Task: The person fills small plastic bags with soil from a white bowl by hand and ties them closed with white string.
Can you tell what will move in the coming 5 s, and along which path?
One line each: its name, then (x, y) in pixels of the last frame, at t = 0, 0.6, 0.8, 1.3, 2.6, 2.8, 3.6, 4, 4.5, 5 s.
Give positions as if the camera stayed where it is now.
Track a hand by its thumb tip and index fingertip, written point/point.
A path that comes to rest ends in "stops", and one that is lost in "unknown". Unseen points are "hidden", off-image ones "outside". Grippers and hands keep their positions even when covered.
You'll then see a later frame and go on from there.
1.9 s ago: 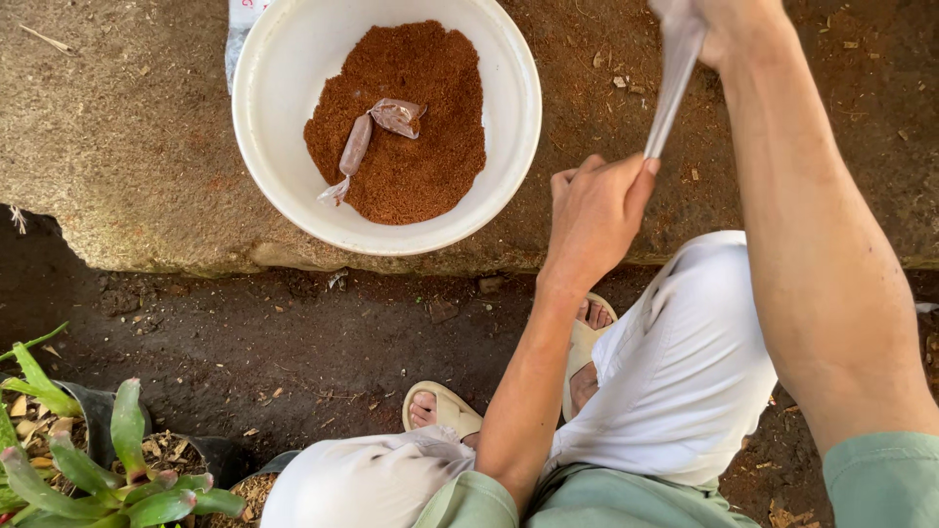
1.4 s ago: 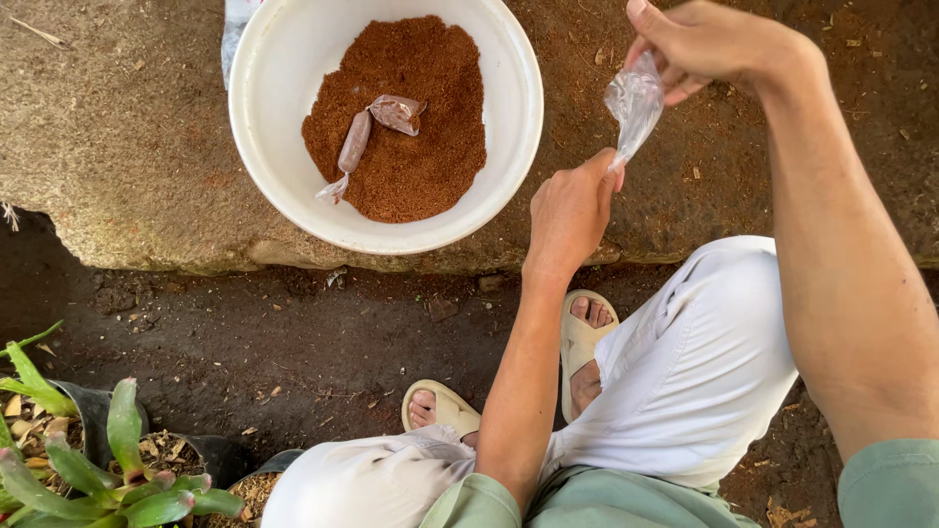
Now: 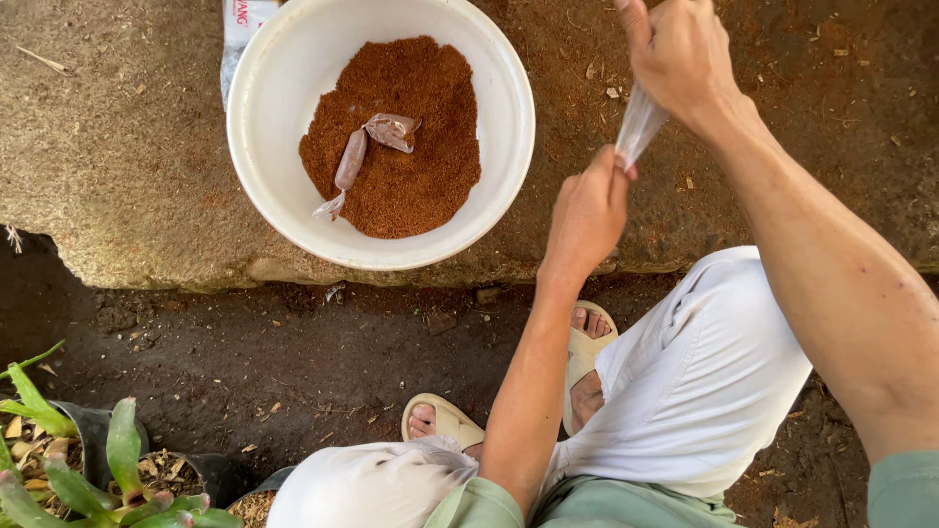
small clear plastic bag of soil: (635, 132) (673, 120) (668, 136) (589, 155) (544, 174) (538, 181) (542, 155) (538, 159) (490, 107) (452, 127)
left hand: (623, 170)/(631, 176) (656, 174)/(659, 185) (647, 185)/(648, 199) (570, 176)/(580, 206) (577, 198)/(551, 159) (575, 195)/(552, 161) (564, 161)/(549, 146) (544, 160)/(539, 147) (483, 135)/(484, 120) (461, 164)/(454, 149)
right hand: (631, 4)/(644, 59) outside/(688, 6) outside/(707, 13) unknown

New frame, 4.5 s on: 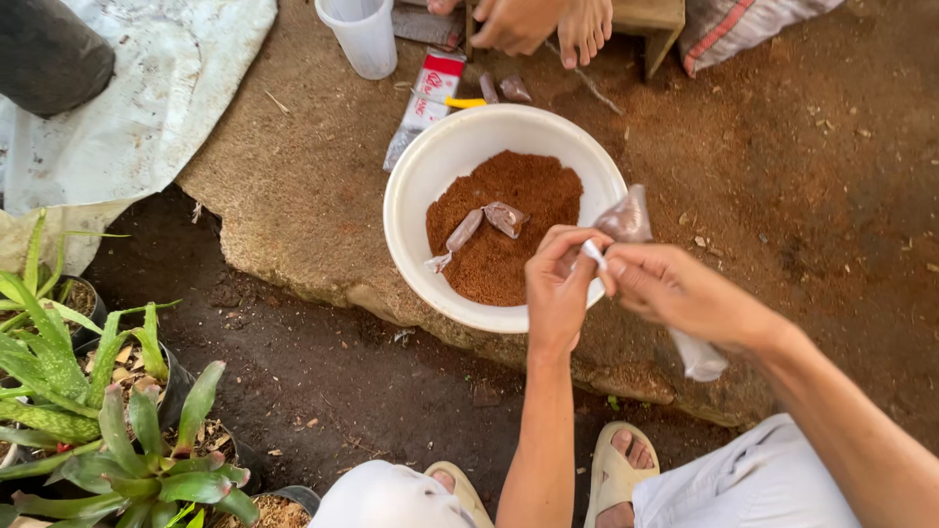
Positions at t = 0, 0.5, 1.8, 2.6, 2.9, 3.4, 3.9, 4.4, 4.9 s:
small clear plastic bag of soil: (619, 230) (600, 236) (598, 285) (607, 256) (607, 256) (600, 249) (598, 250) (597, 255) (595, 262)
left hand: (604, 249)/(608, 238) (598, 262)/(595, 251) (587, 271)/(586, 268) (588, 250)/(585, 233) (591, 249)/(589, 233) (591, 249)/(593, 233) (597, 244)/(602, 236) (594, 258)/(607, 251) (590, 259)/(600, 250)
right hand: (614, 273)/(626, 304) (593, 312)/(599, 349) (601, 263)/(603, 257) (597, 263)/(610, 244) (600, 265)/(612, 246) (602, 254)/(614, 230) (597, 257)/(610, 227) (605, 262)/(613, 236) (621, 277)/(589, 244)

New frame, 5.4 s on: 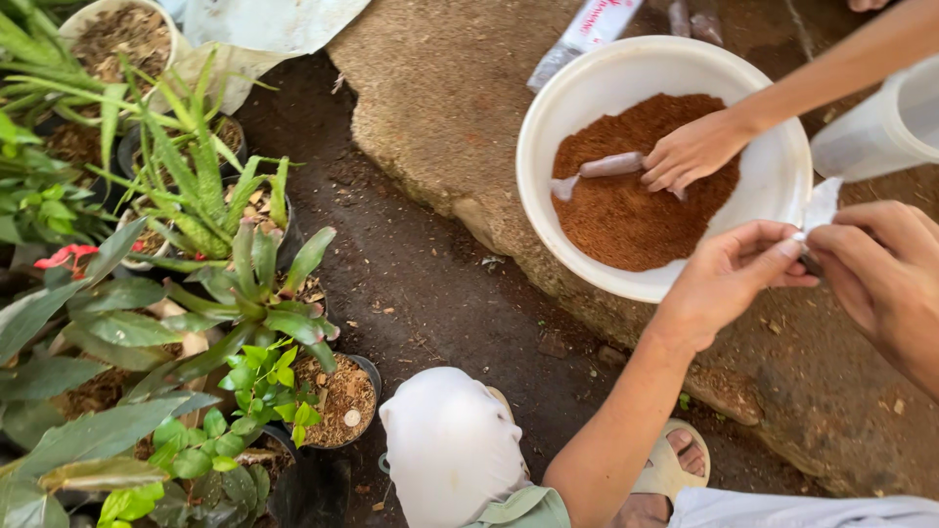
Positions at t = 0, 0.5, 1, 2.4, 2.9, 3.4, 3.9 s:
small clear plastic bag of soil: (814, 227) (816, 223) (817, 219) (784, 183) (787, 183) (779, 169) (797, 188)
left hand: (788, 246)/(802, 246) (786, 242)/(791, 242) (813, 250)/(820, 250) (759, 218)/(759, 215) (771, 227)/(772, 220) (770, 215)/(765, 213) (761, 227)/(761, 217)

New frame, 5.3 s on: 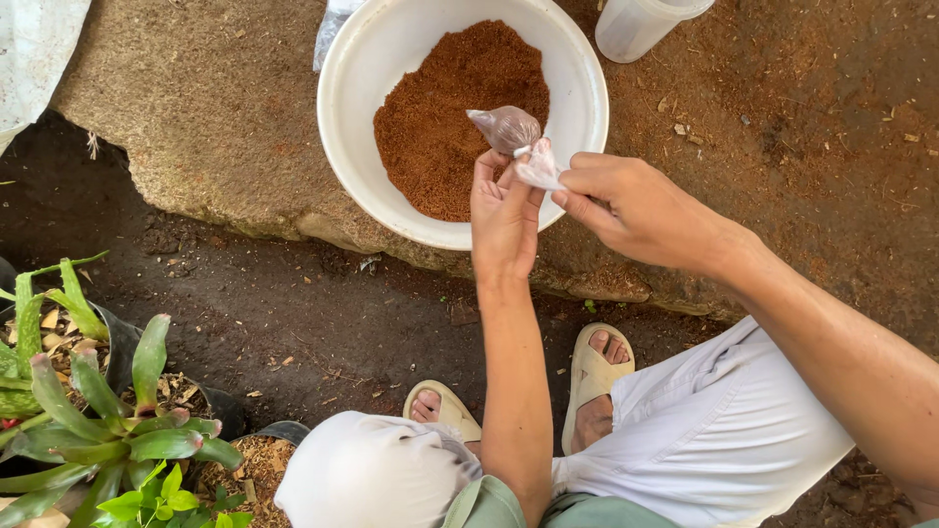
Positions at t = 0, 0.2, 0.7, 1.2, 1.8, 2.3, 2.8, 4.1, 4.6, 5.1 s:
small clear plastic bag of soil: (515, 139) (524, 130) (518, 124) (513, 133) (491, 142) (451, 131) (520, 133) hidden hidden (404, 200)
left hand: (534, 164)/(512, 149) (531, 160)/(508, 155) (512, 157)/(508, 158) (513, 158)/(511, 154) (494, 168)/(491, 176) (482, 165)/(481, 147) (551, 148)/(561, 105) unknown
right hand: (558, 203)/(568, 203) (556, 204)/(562, 204) (555, 231)/(575, 230) (561, 216)/(568, 219) (549, 268)/(566, 265) (577, 223)/(559, 185) (558, 165)/(546, 159) unknown

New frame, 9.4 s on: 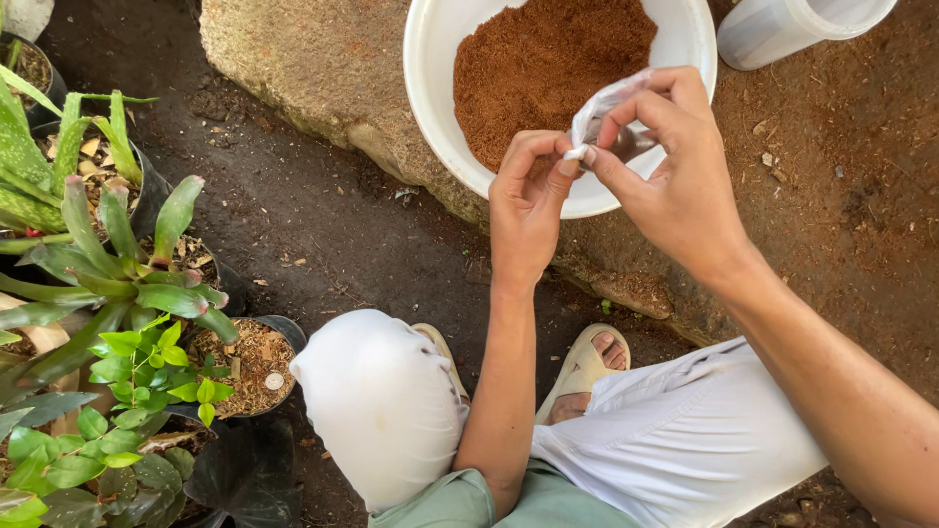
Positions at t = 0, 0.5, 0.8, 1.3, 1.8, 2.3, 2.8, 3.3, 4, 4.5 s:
small clear plastic bag of soil: (613, 125) (586, 121) (578, 118) (556, 120) (562, 131) (573, 135) (584, 157) (581, 173) (606, 214) (606, 223)
left hand: (580, 160)/(578, 156) (562, 153)/(563, 141) (566, 157)/(566, 143) (550, 153)/(553, 150) (550, 155)/(559, 156) (556, 154)/(563, 158) (557, 156)/(562, 161) (561, 154)/(565, 162) (592, 162)/(610, 144) (606, 170)/(622, 172)
right hand: (588, 158)/(609, 143) (576, 158)/(595, 150) (579, 160)/(591, 154) (566, 174)/(572, 158) (566, 175)/(576, 160) (570, 177)/(581, 166) (575, 202)/(584, 196) (574, 219)/(579, 200) (655, 81)/(636, 123) (675, 64)/(656, 109)

